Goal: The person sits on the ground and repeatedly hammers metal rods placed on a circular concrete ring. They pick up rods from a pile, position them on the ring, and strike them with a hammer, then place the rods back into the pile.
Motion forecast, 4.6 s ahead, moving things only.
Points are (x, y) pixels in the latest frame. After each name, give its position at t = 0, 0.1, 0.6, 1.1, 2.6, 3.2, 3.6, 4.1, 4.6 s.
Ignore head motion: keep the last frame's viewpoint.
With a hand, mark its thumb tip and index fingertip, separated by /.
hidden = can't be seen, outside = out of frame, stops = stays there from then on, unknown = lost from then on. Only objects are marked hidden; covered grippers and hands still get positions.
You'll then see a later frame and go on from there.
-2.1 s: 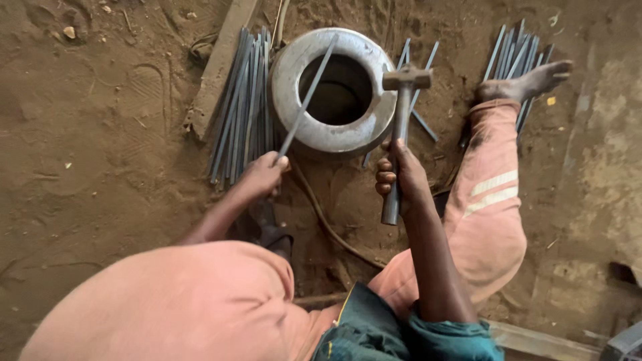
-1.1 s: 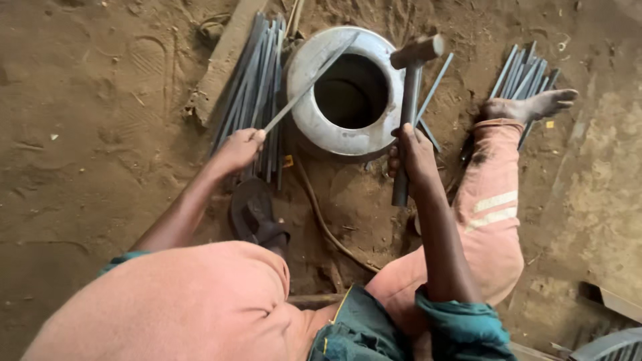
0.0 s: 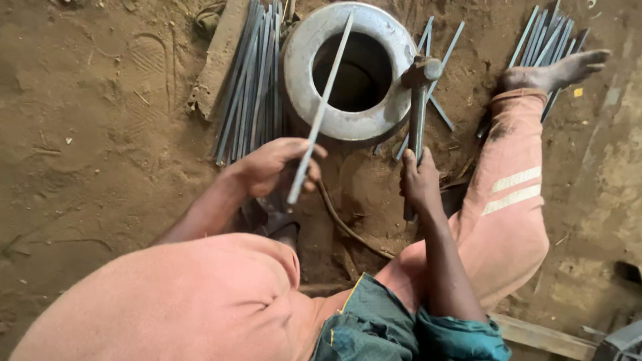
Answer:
metal-handled hammer: (417, 125) (418, 120) (411, 185) (426, 207) (420, 187) (395, 65) (421, 110) (409, 119) (468, 20)
thin square metal rod: (322, 108) (333, 105) (315, 81) (336, 113) (332, 103) (333, 89) (331, 109) (340, 96) (338, 97)
left hand: (305, 140)/(318, 155) (320, 138)/(333, 150) (298, 133)/(295, 140) (274, 69)/(294, 39) (314, 156)/(316, 163) (309, 143)/(308, 163) (312, 151)/(319, 164) (327, 149)/(325, 155) (318, 168)/(311, 177)
right hand: (408, 149)/(411, 157) (407, 150)/(410, 159) (409, 197)/(398, 205) (426, 207)/(414, 213) (417, 195)/(407, 199) (399, 63)/(400, 65) (409, 138)/(413, 145) (399, 142)/(399, 150) (433, 46)/(432, 42)

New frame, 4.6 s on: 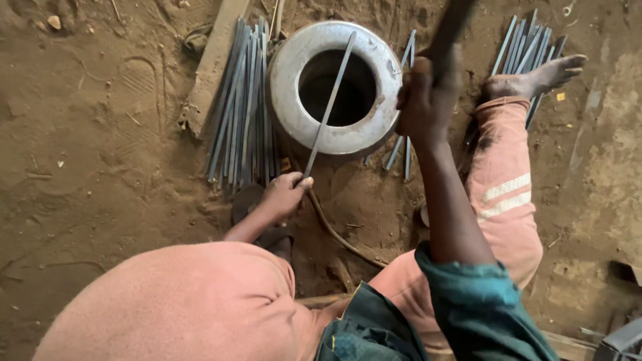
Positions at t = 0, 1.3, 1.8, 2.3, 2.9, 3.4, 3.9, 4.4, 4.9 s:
metal-handled hammer: (446, 35) (392, 148) (391, 149) (391, 150) (390, 150) (389, 139) (395, 140) (409, 68) (406, 122)
thin square metal rod: (328, 110) (375, 84) (375, 83) (373, 83) (372, 85) (354, 102) (315, 100) (311, 110) (318, 125)
left hand: (311, 180)/(305, 189) (378, 100)/(392, 102) (372, 97)/(394, 103) (367, 99)/(386, 95) (369, 104)/(383, 96) (358, 139)/(362, 137) (280, 172)/(277, 163) (278, 179)/(272, 161) (303, 185)/(304, 177)
right hand: (415, 61)/(414, 57) (384, 165)/(385, 171) (383, 164)/(383, 169) (382, 164)/(383, 170) (382, 164)/(383, 172) (382, 164)/(383, 169) (387, 163)/(387, 164) (395, 94)/(391, 96) (403, 148)/(403, 157)

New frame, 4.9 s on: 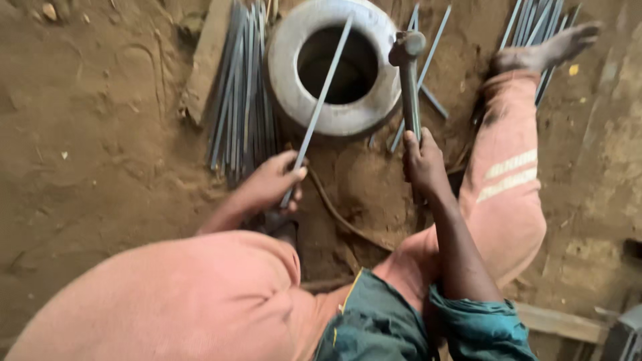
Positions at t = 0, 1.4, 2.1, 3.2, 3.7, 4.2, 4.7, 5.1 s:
metal-handled hammer: (410, 102) (406, 113) (399, 73) (401, 132) (402, 132) (398, 126) (416, 184) (424, 201)
thin square metal rod: (319, 108) (335, 84) (333, 77) (372, 76) (366, 67) (354, 71) (351, 83) (353, 90)
left hand: (306, 170)/(307, 162) (323, 152)/(312, 157) (318, 140)/(307, 146) (372, 105)/(396, 113) (357, 97)/(394, 101) (347, 113)/(366, 116) (347, 159)/(356, 156) (316, 43)/(327, 12)
right hand: (408, 129)/(408, 139) (403, 131)/(394, 145) (394, 111)/(395, 120) (393, 150)/(391, 156) (393, 150)/(392, 155) (392, 149)/(392, 162) (417, 195)/(400, 203) (424, 204)/(409, 211)

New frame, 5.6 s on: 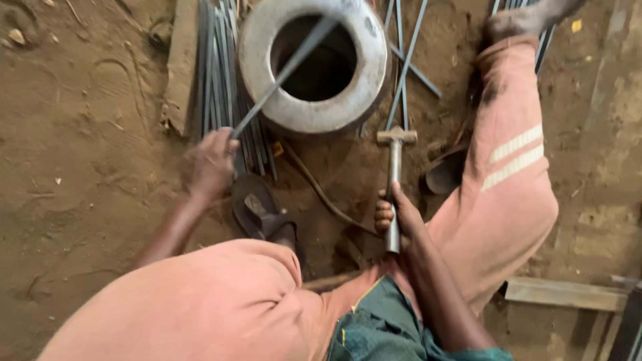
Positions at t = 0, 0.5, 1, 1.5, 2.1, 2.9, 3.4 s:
metal-handled hammer: (394, 180) (404, 167) (415, 139) (349, 72) (392, 120) (384, 122) (364, 196)
thin square metal rod: (276, 85) (309, 86) (313, 94) (310, 103) (315, 90) (337, 70) (362, 44)
left hand: (236, 136)/(232, 135) (310, 175)/(299, 156) (316, 160)/(318, 153) (313, 154)/(312, 163) (316, 133)/(325, 144) (342, 96)/(354, 114) (379, 71)/(363, 80)
right hand: (398, 184)/(384, 194) (401, 178)/(390, 187) (400, 169)/(397, 173) (356, 87)/(361, 96) (388, 150)/(392, 158) (378, 149)/(381, 156) (357, 213)/(360, 225)

